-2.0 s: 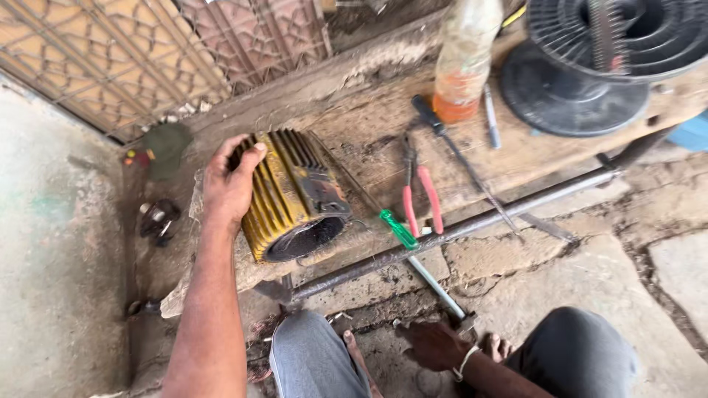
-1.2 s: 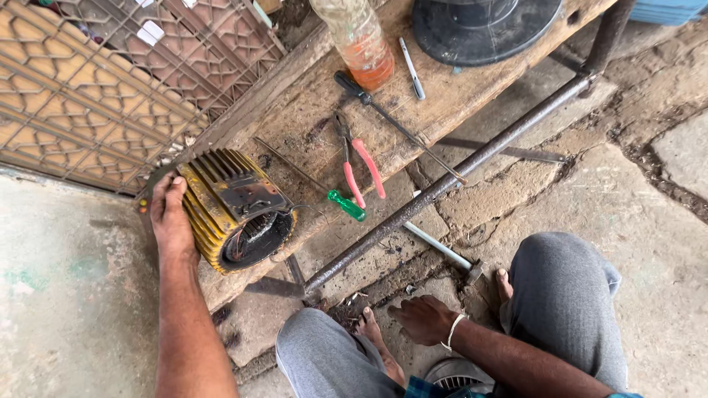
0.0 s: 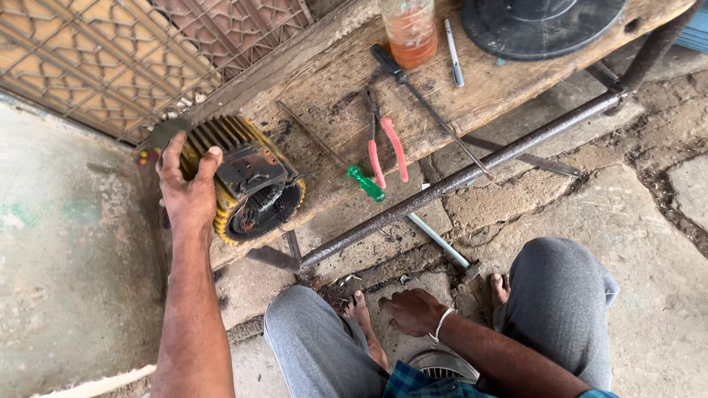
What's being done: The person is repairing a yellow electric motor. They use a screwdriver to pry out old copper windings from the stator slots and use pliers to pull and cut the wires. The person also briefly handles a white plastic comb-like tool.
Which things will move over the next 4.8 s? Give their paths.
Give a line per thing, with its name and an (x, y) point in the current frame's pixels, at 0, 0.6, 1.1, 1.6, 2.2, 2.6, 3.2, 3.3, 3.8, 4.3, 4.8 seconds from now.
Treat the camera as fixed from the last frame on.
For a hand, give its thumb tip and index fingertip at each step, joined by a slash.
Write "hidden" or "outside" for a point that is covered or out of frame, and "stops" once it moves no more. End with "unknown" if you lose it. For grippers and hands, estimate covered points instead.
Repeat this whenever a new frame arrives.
left hand: (219, 146)/(181, 123) (216, 149)/(179, 128) (211, 145)/(174, 127) (214, 149)/(180, 130) (209, 149)/(176, 129) (243, 210)/(234, 178) (231, 177)/(223, 172) (228, 177)/(223, 175) (246, 181)/(240, 170) (251, 170)/(246, 164) (255, 178)/(251, 173)
right hand: (386, 325)/(383, 303) (363, 313)/(355, 287) (351, 303)/(350, 274) (303, 194)/(300, 182) (382, 282)/(386, 247) (382, 289)/(386, 259) (380, 299)/(384, 272) (377, 298)/(380, 271) (278, 243)/(269, 243) (248, 197)/(257, 195) (247, 203)/(254, 195)

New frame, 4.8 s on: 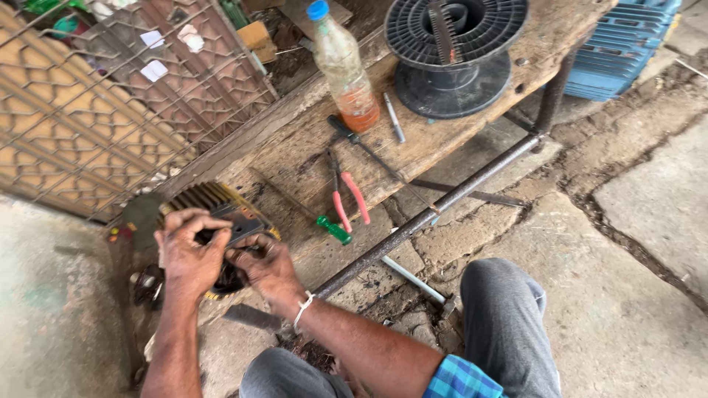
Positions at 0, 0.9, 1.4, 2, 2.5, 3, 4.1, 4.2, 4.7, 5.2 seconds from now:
red-handled pliers: (345, 190) (345, 190) (345, 190) (345, 190) (345, 190) (345, 190) (345, 190) (345, 190) (339, 183) (383, 191)
thin copper wire piece: hidden hidden hidden hidden hidden (288, 301) (280, 298) (279, 296) (273, 284) (271, 286)
thin black wire sleeve: hidden hidden (252, 271) (264, 285) (267, 299) (348, 339) hidden hidden hidden hidden
left hand: (233, 233)/(229, 229) (215, 217)/(227, 212) (224, 224)/(226, 215) (225, 218)/(222, 214) (221, 221)/(222, 214) (227, 218)/(225, 213) (305, 307)/(303, 294) (309, 310)/(305, 297) (290, 293)/(292, 284) (286, 298)/(285, 287)
right hand: (227, 256)/(233, 249) (248, 259)/(263, 260) (255, 257)/(256, 267) (270, 305)/(270, 304) (286, 343)/(279, 338) outside (416, 381)/(408, 347) (406, 367)/(400, 356) (336, 213)/(339, 180) (386, 221)/(393, 184)

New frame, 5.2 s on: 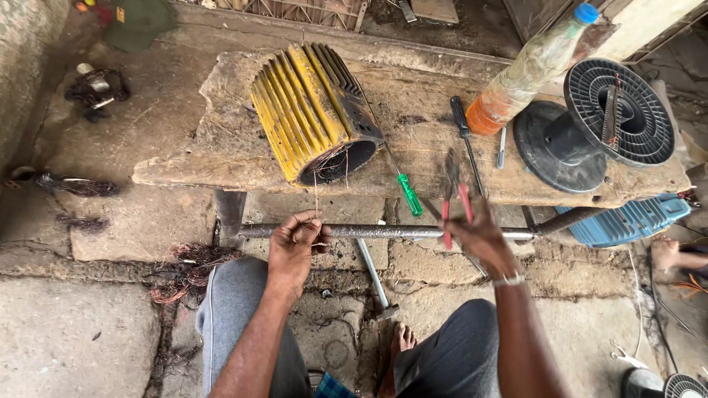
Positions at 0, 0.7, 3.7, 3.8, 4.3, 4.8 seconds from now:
red-handled pliers: (455, 197) (355, 242) (430, 166) stops
comb-like notched wire gauge: (612, 113) (612, 113) (627, 145) (588, 183) (413, 290) (382, 293)
thin copper wire piece: (316, 203) (316, 214) hidden hidden (353, 301) (352, 306)
right hand: (444, 223)/(463, 197) (362, 266)/(362, 264) (626, 174)/(629, 168) (595, 217)/(598, 209) (413, 318)/(426, 294) (379, 322)/(371, 303)

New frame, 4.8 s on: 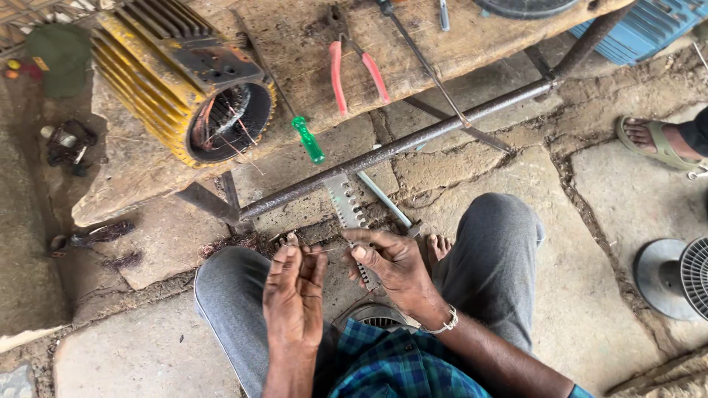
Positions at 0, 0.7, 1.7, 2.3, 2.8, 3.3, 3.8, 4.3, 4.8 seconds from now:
comb-like notched wire gauge: (352, 224) (352, 226) (357, 240) (355, 237) (343, 238) stops
thin copper wire piece: (323, 250) hidden (356, 270) (343, 274) (329, 272) (335, 272) (339, 271) (319, 294) (339, 278)
left hand: (290, 255)/(291, 249) (349, 268)/(334, 250) (357, 278)/(354, 273) (340, 280)/(339, 273) (329, 280)/(329, 274) (341, 278)/(339, 275) (343, 275)/(342, 271) (345, 278)/(344, 275) (349, 278)/(348, 278)
right hand: (357, 254)/(347, 238) (356, 256)/(355, 247) (370, 265)/(362, 267) (368, 268)/(360, 244) (366, 268)/(351, 243) (373, 264)/(358, 259) (375, 267)/(358, 252) stops

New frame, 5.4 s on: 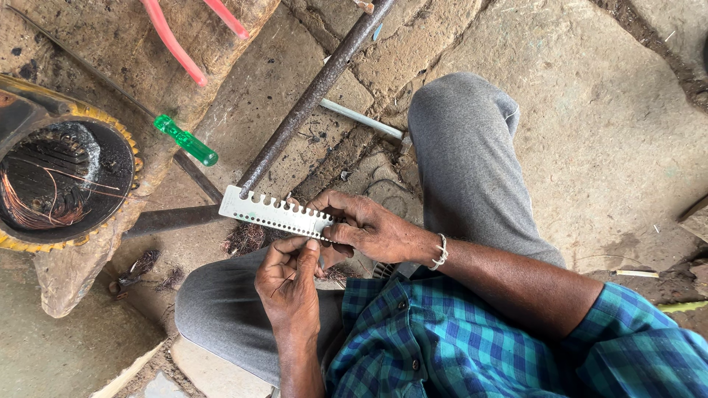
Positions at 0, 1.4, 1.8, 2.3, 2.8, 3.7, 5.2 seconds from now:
comb-like notched wire gauge: (280, 214) (287, 223) (290, 227) (285, 216) (278, 213) (280, 186) (277, 221)
thin copper wire piece: (303, 245) (280, 281) (279, 283) (277, 291) (289, 272) (310, 240) (312, 244)
left hand: (314, 244)/(313, 244) (314, 250)/(318, 244) (317, 252)/(321, 247) (319, 254)/(323, 248) (316, 246)/(310, 229) (311, 245)/(314, 239) (313, 247)/(317, 247)
right hand: (329, 232)/(308, 219) (321, 232)/(314, 233) (320, 235)/(310, 238) (324, 232)/(316, 223) (314, 247)/(299, 215) (316, 233)/(304, 219) (322, 244)/(301, 212)

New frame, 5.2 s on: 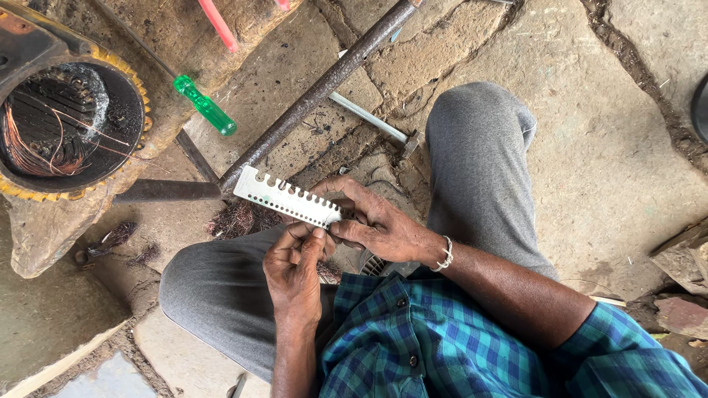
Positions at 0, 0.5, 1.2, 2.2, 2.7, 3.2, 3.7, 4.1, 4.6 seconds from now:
yellow finned motor housing: (58, 105) (58, 105) (58, 105) (58, 105) (58, 105) (58, 105) (59, 28) (40, 44) (82, 25)
comb-like notched wire gauge: (291, 200) (290, 201) (297, 203) (357, 154) outside hidden hidden hidden outside
left hand: (322, 232)/(325, 232) (321, 232)/(323, 235) (323, 235)/(327, 232) (315, 224)/(322, 222) (333, 220)/(318, 197) (160, 186)/(123, 164) (14, 9)/outside (32, 121)/outside outside
right hand: (334, 229)/(316, 194) (332, 228)/(314, 193) (330, 223)/(318, 200) (361, 168)/(347, 162) outside (36, 168)/outside (122, 114)/(76, 104) (220, 32)/(182, 7) (285, 65)/(276, 49)

